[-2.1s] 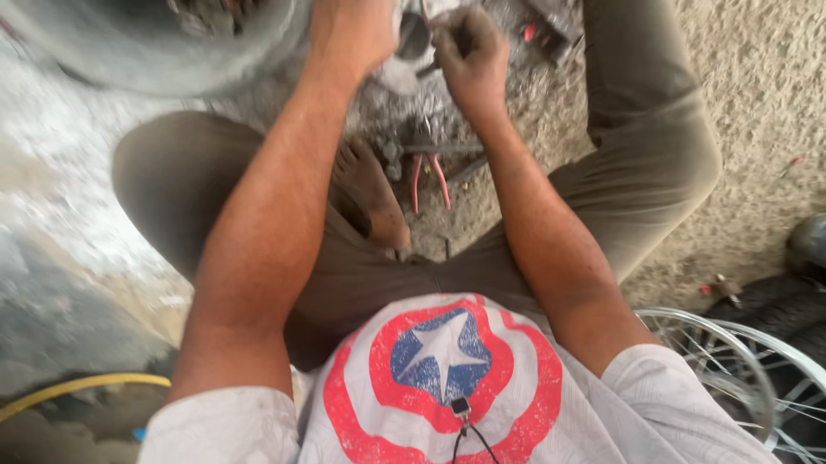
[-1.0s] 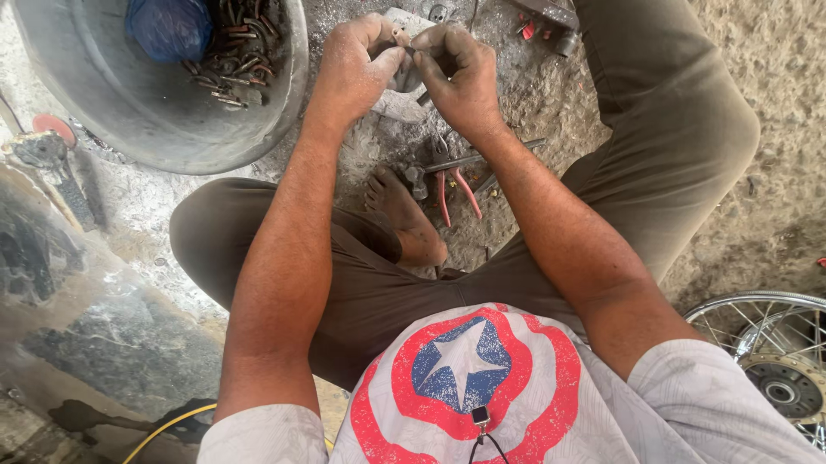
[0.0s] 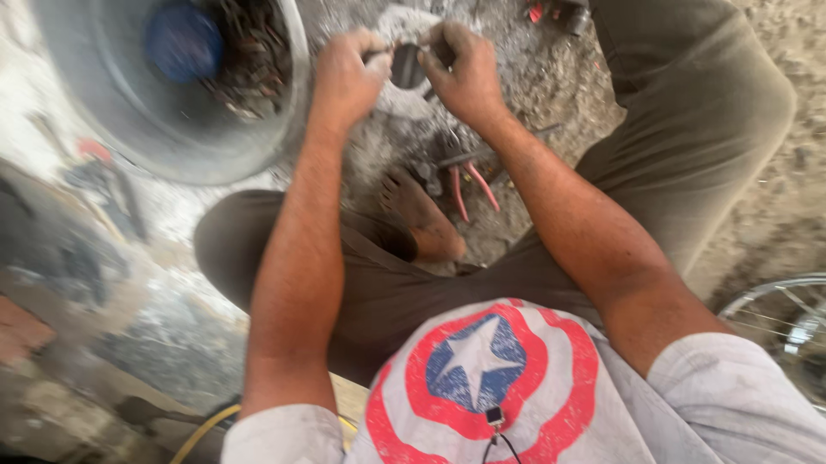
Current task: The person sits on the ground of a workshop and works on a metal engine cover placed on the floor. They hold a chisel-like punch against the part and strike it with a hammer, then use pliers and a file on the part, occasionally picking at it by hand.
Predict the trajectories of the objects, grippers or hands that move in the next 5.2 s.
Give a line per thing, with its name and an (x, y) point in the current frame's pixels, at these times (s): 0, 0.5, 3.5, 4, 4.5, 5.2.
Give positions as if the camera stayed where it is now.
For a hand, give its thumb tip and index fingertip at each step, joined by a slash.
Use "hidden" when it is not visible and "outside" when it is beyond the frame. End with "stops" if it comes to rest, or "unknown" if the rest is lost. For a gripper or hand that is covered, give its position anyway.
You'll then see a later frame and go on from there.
small thin metal piece: (394, 46) (398, 47) hidden hidden hidden (430, 45)
ball-peen hammer with metal handle: (472, 156) (472, 156) (452, 131) (453, 144) stops
right hand: (428, 54)/(430, 45) (421, 54)/(422, 47) (402, 154)/(409, 146) (369, 126)/(381, 130) (403, 120)/(399, 117) (452, 43)/(459, 47)

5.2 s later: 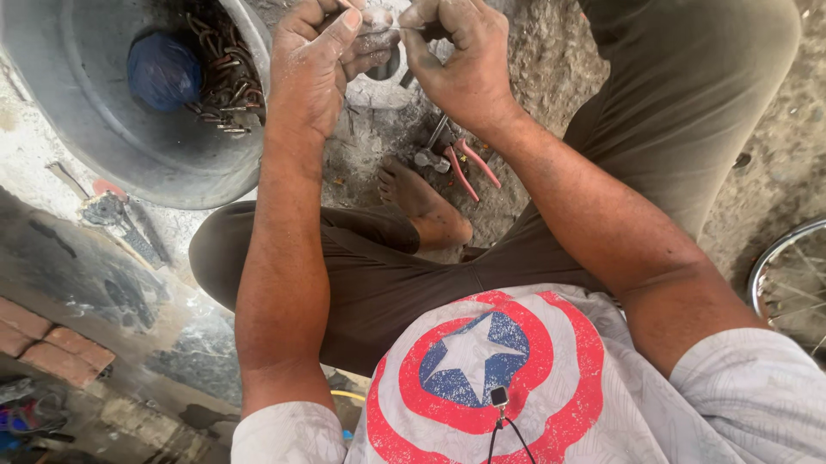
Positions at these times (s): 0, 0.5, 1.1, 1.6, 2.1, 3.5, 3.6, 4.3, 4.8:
left hand: (349, 13)/(354, 5) (351, 20)/(361, 5) (352, 26)/(361, 17) (356, 27)/(364, 18) (350, 25)/(357, 11) (353, 28)/(357, 26) (353, 27)/(358, 25) (323, 16)/(333, 25) (351, 20)/(362, 23)
right hand: (407, 22)/(414, 26) (397, 36)/(404, 35) (394, 37)/(399, 42) (393, 41)/(407, 55) (386, 42)/(402, 59) (387, 57)/(403, 70) (387, 58)/(405, 71) (390, 69)/(405, 72) (382, 59)/(399, 71)

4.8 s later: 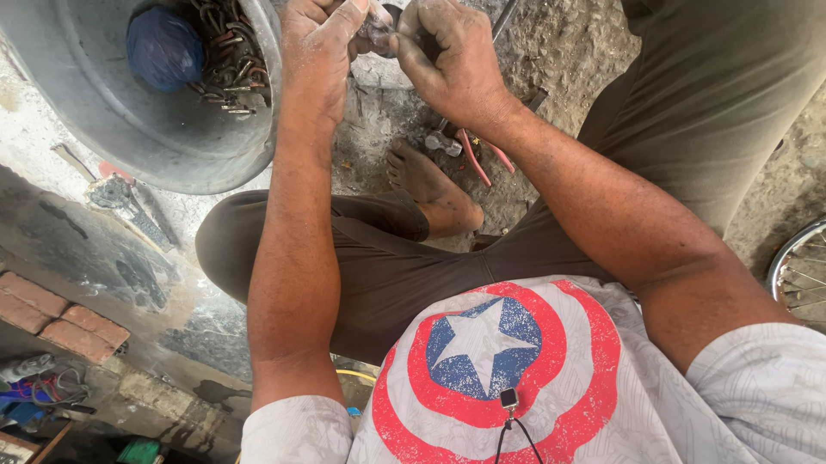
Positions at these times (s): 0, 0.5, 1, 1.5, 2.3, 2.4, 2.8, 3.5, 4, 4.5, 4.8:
left hand: outside (370, 1)/(377, 14) (369, 3)/(375, 19) (368, 7)/(358, 8) (362, 5)/(366, 8) (362, 6)/(364, 7) (363, 7)/(364, 21) (364, 7)/(364, 17) (366, 8)/(367, 29) (370, 7)/(364, 31) (373, 13)/(370, 29)
right hand: (393, 35)/(412, 48) (399, 32)/(415, 44) (403, 25)/(407, 53) (394, 30)/(409, 46) (403, 26)/(407, 47) (401, 23)/(401, 42) (400, 25)/(400, 51) (401, 31)/(401, 33) (404, 22)/(412, 45) (404, 22)/(409, 41) (415, 16)/(412, 39)

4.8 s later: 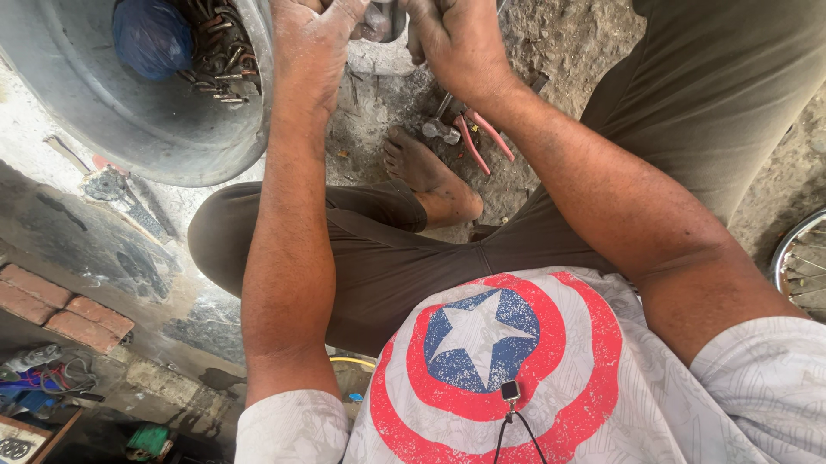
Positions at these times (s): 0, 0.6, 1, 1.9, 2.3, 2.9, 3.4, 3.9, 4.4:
left hand: outside/(361, 9) outside outside outside outside outside outside/(353, 0) outside unknown
right hand: outside/(406, 19) (401, 1)/(402, 19) outside/(402, 29) outside/(397, 13) outside/(400, 22) outside/(408, 24) (386, 14)/(398, 41) (385, 24)/(417, 43) (394, 33)/(414, 52)

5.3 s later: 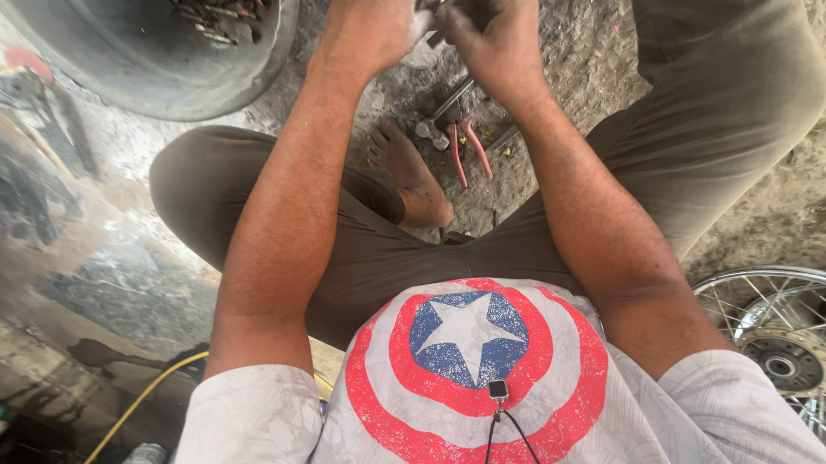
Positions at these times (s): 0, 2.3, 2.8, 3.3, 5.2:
small thin metal piece: (434, 8) (441, 24) (435, 30) outside (438, 36)
right hand: (449, 11)/(451, 4) (446, 25)/(449, 31) (442, 36)/(445, 37) (434, 4)/outside (450, 33)/(449, 27)

